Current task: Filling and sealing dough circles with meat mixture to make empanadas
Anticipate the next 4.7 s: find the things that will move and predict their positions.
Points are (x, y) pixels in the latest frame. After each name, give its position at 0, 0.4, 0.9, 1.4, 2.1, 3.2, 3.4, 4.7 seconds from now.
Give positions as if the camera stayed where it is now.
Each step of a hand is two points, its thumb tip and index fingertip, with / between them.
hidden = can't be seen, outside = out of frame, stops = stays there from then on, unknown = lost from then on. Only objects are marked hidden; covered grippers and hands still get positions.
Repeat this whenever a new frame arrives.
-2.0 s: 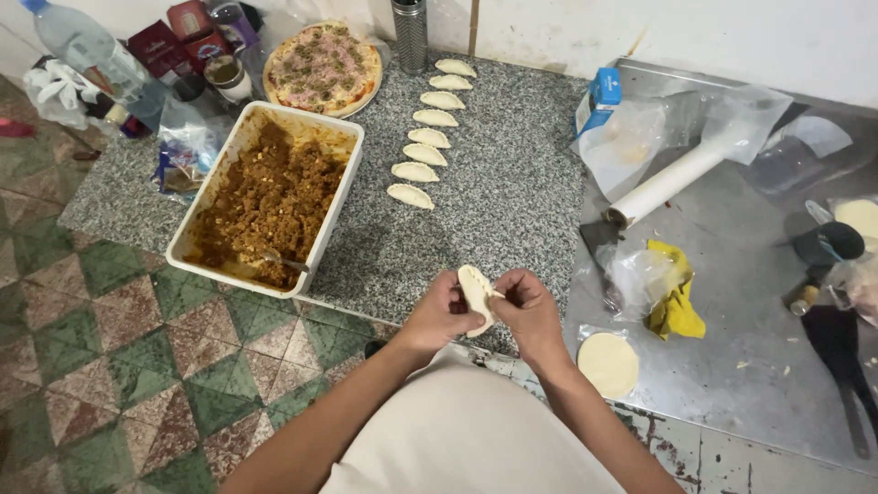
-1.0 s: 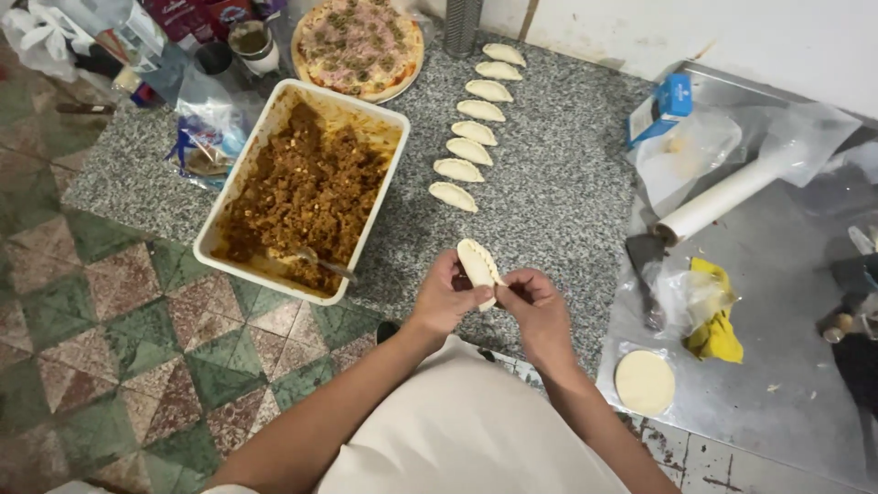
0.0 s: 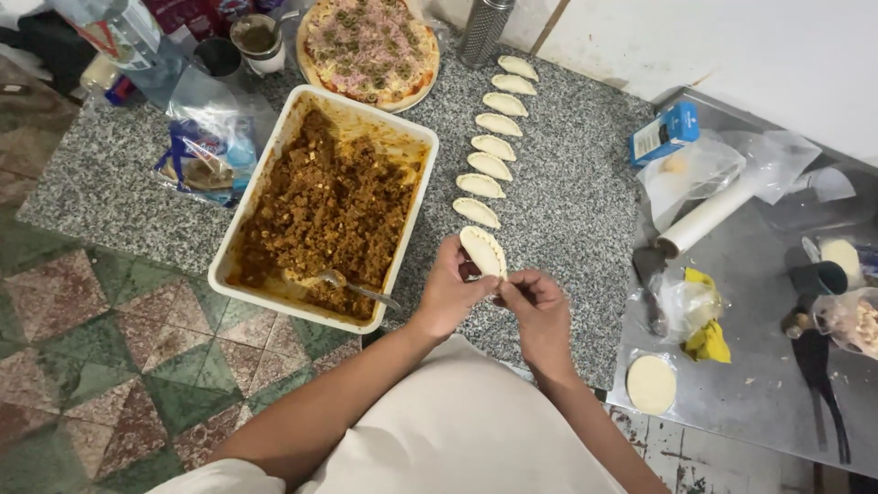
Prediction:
crimped empanada: (483, 252) (467, 247) (477, 266) (482, 266) (459, 228) (484, 236) stops
dough circle: (652, 384) (652, 384) (652, 384) (652, 384) (652, 384) (650, 377) (698, 375) (628, 337)
clear plastic separator sheet: (653, 354) (653, 354) (653, 354) (653, 354) (653, 354) (677, 387) (683, 396) (675, 338)
left hand: (498, 280)/(476, 242) (483, 270)/(462, 240) (478, 259)/(468, 259) (438, 272)/(435, 245) (352, 333)/(357, 321) (609, 364)/(617, 357) (669, 395)/(701, 386) (655, 378)/(659, 357)
right hand: (502, 285)/(510, 282) (475, 292)/(484, 275) (482, 281)/(492, 258) (490, 277)/(498, 263) (442, 270)/(448, 226) (665, 385)/(673, 379) (710, 378)/(710, 360) (658, 369)/(650, 349)

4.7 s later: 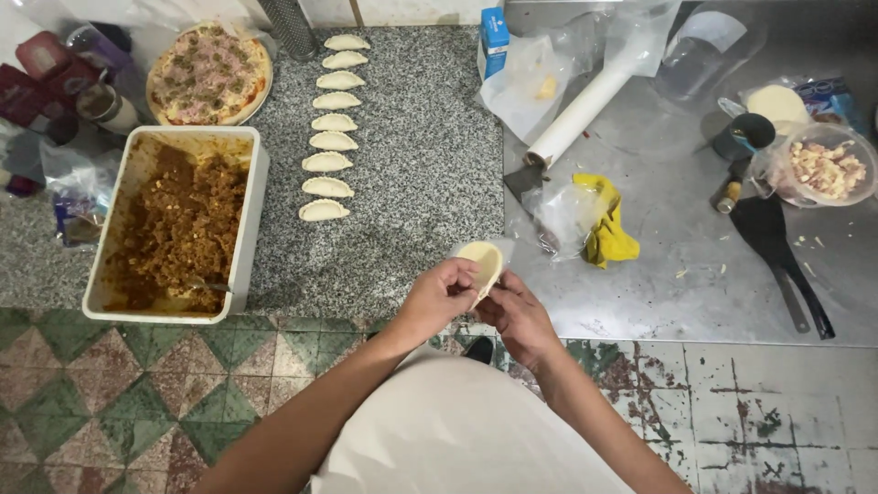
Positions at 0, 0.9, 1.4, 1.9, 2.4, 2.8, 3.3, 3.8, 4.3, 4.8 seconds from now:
dough circle: (477, 266) (471, 273) (415, 253) (435, 264) (454, 274) (468, 282) stops
dough circle: hidden hidden (471, 280) (495, 274) (524, 300) (550, 297) (565, 266) (586, 269) (669, 297) (675, 313)
clear plastic separator sheet: (499, 251) (488, 250) (481, 254) (506, 240) (528, 255) (546, 267) (567, 282) (578, 279) (571, 218) (563, 208)
left hand: (476, 297)/(479, 275) (469, 291)/(462, 287) (394, 247)/(390, 249) (463, 266)/(459, 244) (535, 267)/(536, 265) (560, 294)/(565, 290) (574, 287)/(572, 279) (584, 277)/(585, 273) (540, 230)/(547, 224) (536, 236)/(555, 213)
right hand: (487, 288)/(482, 270) (486, 286)/(482, 282) (490, 287)/(503, 265) (496, 274)/(504, 252) (538, 298)/(531, 280) (574, 287)/(562, 277) (584, 273)/(577, 263) (592, 277)/(581, 270) (683, 311)/(688, 291) (659, 326)/(674, 316)

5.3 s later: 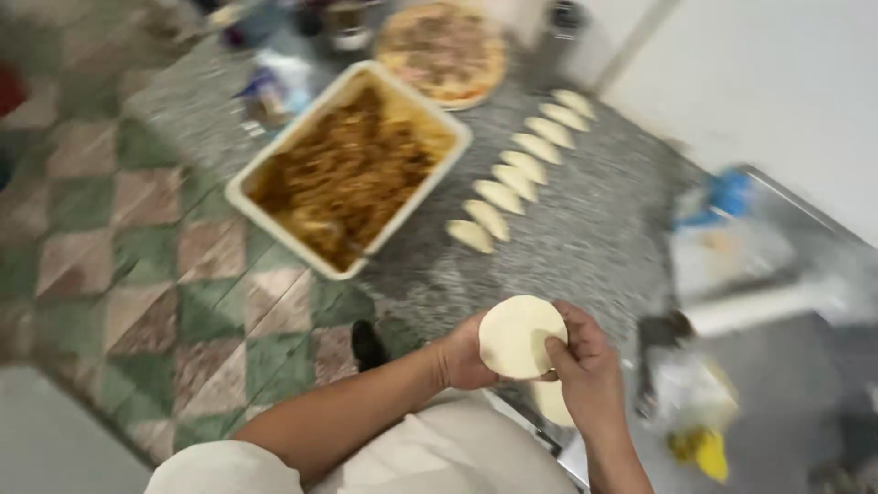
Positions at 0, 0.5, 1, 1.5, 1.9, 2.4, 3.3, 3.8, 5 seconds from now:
dough circle: (523, 336) (256, 265) (252, 242) (210, 218) (288, 174) (289, 183) (260, 213) (275, 178) (260, 178)
metal spoon: hidden (326, 227) (328, 236) (313, 218) (299, 170) (295, 182) (311, 211) (308, 204) (324, 198)
left hand: (516, 307)/(533, 305) (223, 242)/(263, 233) (218, 226)/(256, 219) (172, 195)/(217, 185) (251, 156)/(290, 149) (246, 158)/(286, 151) (218, 190)/(261, 181) (233, 160)/(277, 150) (218, 161)/(264, 154)
right hand: (551, 342)/(557, 309) (340, 248)/(343, 232) (343, 255)/(344, 251) (316, 223)/(316, 215) (308, 197)/(306, 188) (297, 201)/(300, 196) (313, 227)/(314, 219) (306, 234)/(304, 221) (312, 221)/(311, 219)

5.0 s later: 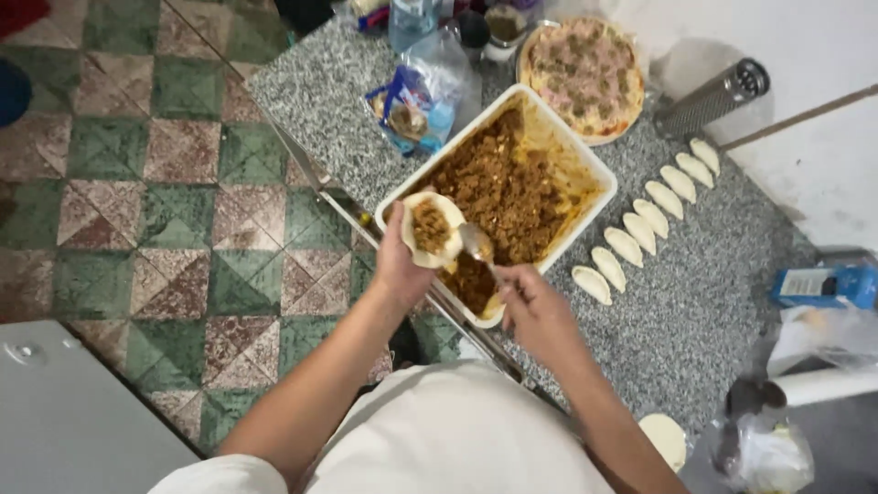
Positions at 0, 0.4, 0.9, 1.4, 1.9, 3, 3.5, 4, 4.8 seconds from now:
dough circle: (432, 229) (464, 265) (562, 297) (670, 372) (678, 432) (684, 468) (651, 421) (630, 393) (635, 380)
metal spoon: (483, 252) (473, 269) (461, 288) stops
left hand: (396, 209)/(435, 202) (431, 226)/(472, 226) (553, 283)/(565, 263) (671, 383)/(680, 349) (689, 431)/(701, 408) (677, 451)/(675, 437) (653, 401)/(651, 387) (639, 364)/(638, 361) (653, 376)/(650, 332)
right hand: (505, 296)/(493, 288) (505, 265)/(502, 262) (585, 305)/(578, 304) (662, 364)/(667, 355) (704, 439)/(699, 433) (686, 461)/(687, 439) (659, 407)/(653, 390) (639, 371)/(630, 362) (654, 367)/(649, 361)

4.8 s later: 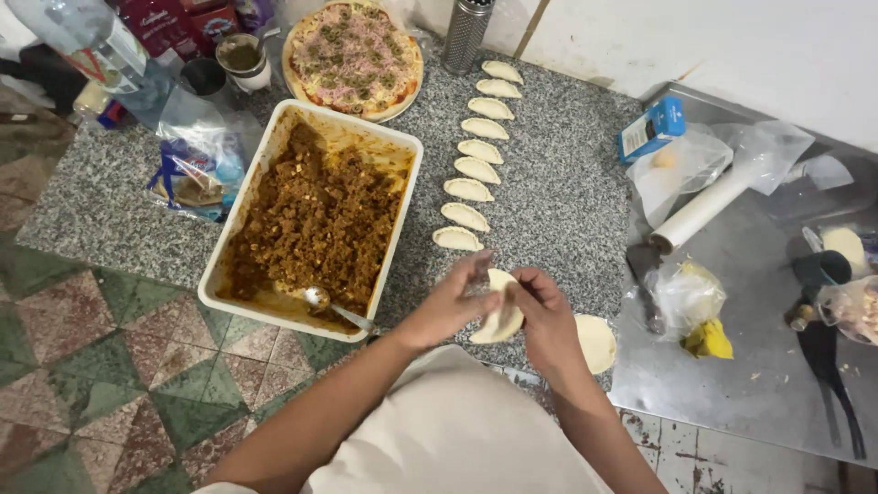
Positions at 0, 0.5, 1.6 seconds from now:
left hand: (505, 298)/(495, 257) (515, 315)/(512, 312) (505, 286)/(505, 286)
right hand: (510, 286)/(507, 283) (522, 297)/(521, 290) (511, 302)/(522, 295)

